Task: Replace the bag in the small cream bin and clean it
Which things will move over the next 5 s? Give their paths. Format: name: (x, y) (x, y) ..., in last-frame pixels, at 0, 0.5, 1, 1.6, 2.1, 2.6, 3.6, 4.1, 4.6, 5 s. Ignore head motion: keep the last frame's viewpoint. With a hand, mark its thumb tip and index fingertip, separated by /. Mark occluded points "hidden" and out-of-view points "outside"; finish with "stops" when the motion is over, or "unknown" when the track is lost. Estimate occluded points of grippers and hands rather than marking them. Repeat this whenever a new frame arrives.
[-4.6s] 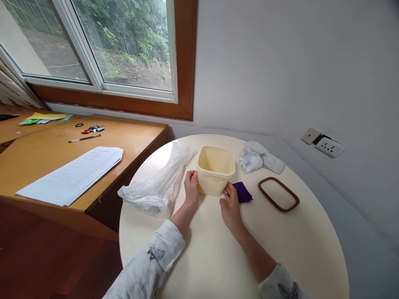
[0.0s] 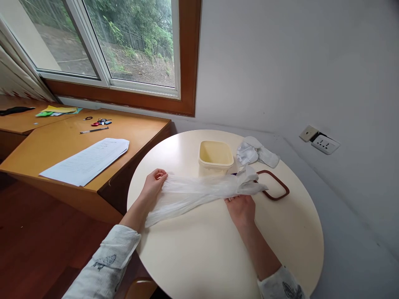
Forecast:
white plastic bag: (204, 192) (207, 194) (209, 196) (225, 197) (230, 195) (230, 202) (293, 160) (273, 136) (231, 136) (221, 140)
left hand: (170, 175)/(167, 175) (169, 175)/(167, 176) (168, 174)/(164, 177) (219, 211)/(219, 184) (213, 205)/(212, 208) (206, 210)/(207, 213) (222, 148)/(223, 145) (225, 159)/(224, 142) (217, 134)/(221, 133) (206, 124)/(217, 128)
right hand: (241, 188)/(240, 180) (232, 189)/(241, 180) (238, 188)/(241, 179) (240, 193)/(238, 184) (237, 194)/(235, 182) unknown

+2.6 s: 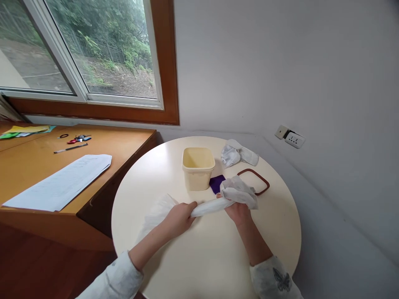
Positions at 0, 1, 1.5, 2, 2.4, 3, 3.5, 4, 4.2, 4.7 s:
white plastic bag: (215, 203) (254, 159) (239, 140) (208, 143) (199, 147) (201, 146) (204, 156) (195, 164) stops
left hand: (193, 215)/(194, 218) (201, 154)/(202, 151) (205, 164)/(204, 148) (194, 142)/(199, 140) (183, 134)/(195, 136) (186, 136)/(187, 137) (182, 142)/(181, 146) (163, 144)/(161, 149) (166, 147)/(162, 153) (174, 153)/(174, 141)

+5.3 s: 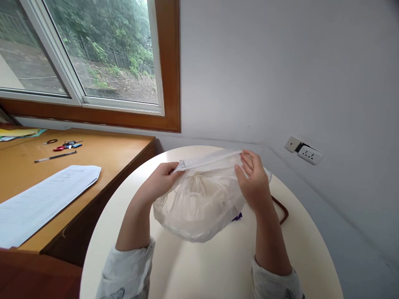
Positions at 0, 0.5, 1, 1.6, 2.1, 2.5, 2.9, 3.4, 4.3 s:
white plastic bag: (201, 198) (201, 191) (198, 198) (197, 195) (198, 200) (193, 203) (194, 209) (197, 209) (192, 217)
left hand: (187, 172)/(183, 180) (186, 162)/(190, 170) (179, 167)/(177, 174) (175, 164)/(169, 157) (187, 168)/(188, 161) (183, 170)/(173, 178) (177, 183)/(172, 185) (176, 180)/(173, 180) (186, 176)/(185, 180)
right hand: (238, 167)/(242, 152) (219, 179)/(234, 151) (228, 176)/(231, 162) (225, 174)/(225, 173) (222, 180)/(213, 179) (218, 182)/(219, 194) (224, 183)/(219, 175) (233, 183)/(229, 175) (212, 196)/(209, 207)

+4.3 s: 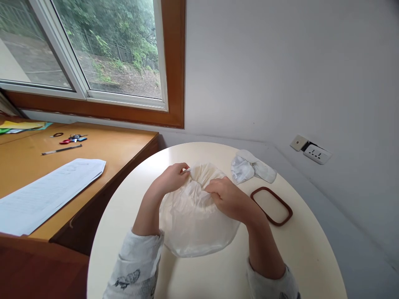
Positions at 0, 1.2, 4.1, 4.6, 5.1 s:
white plastic bag: (197, 213) (194, 210) (195, 222) (196, 225) (196, 219)
left hand: (191, 172)/(190, 175) (199, 168)/(200, 167) (201, 179)/(201, 182) (202, 187)/(203, 186) (201, 179)/(201, 179)
right hand: (218, 192)/(215, 203) (202, 209)/(197, 199) (204, 204)/(198, 199) (202, 209)/(196, 194) (204, 197)/(199, 197)

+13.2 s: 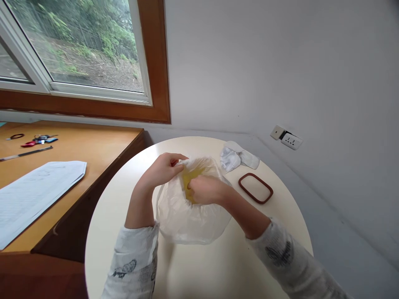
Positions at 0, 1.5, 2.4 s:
white plastic bag: (191, 208) (185, 191) (186, 191)
left hand: (183, 167)/(190, 166) (183, 175)/(178, 148) (186, 184)/(176, 175)
right hand: (196, 193)/(194, 197) (206, 189)/(213, 163) (222, 184)/(222, 176)

